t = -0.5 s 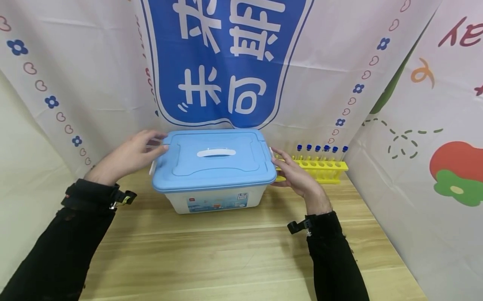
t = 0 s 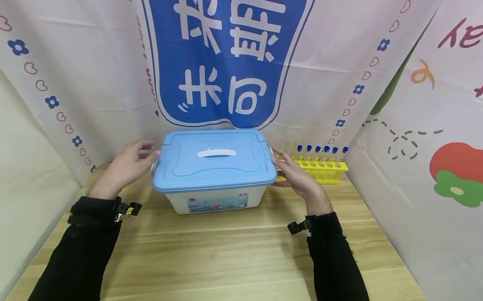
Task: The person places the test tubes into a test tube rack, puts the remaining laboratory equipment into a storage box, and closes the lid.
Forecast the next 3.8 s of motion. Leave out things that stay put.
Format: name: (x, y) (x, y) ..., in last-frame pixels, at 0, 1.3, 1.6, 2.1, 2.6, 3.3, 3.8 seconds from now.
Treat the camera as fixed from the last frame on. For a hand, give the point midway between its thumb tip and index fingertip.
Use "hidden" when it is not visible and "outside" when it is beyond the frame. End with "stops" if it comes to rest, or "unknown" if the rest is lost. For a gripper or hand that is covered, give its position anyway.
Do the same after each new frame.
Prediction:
white box latch: (153, 167) (158, 156) (159, 155) (159, 155) (158, 156) (156, 158) (160, 153)
left hand: (150, 146) (159, 151) (160, 150) (159, 150) (158, 150) (155, 160) (159, 155)

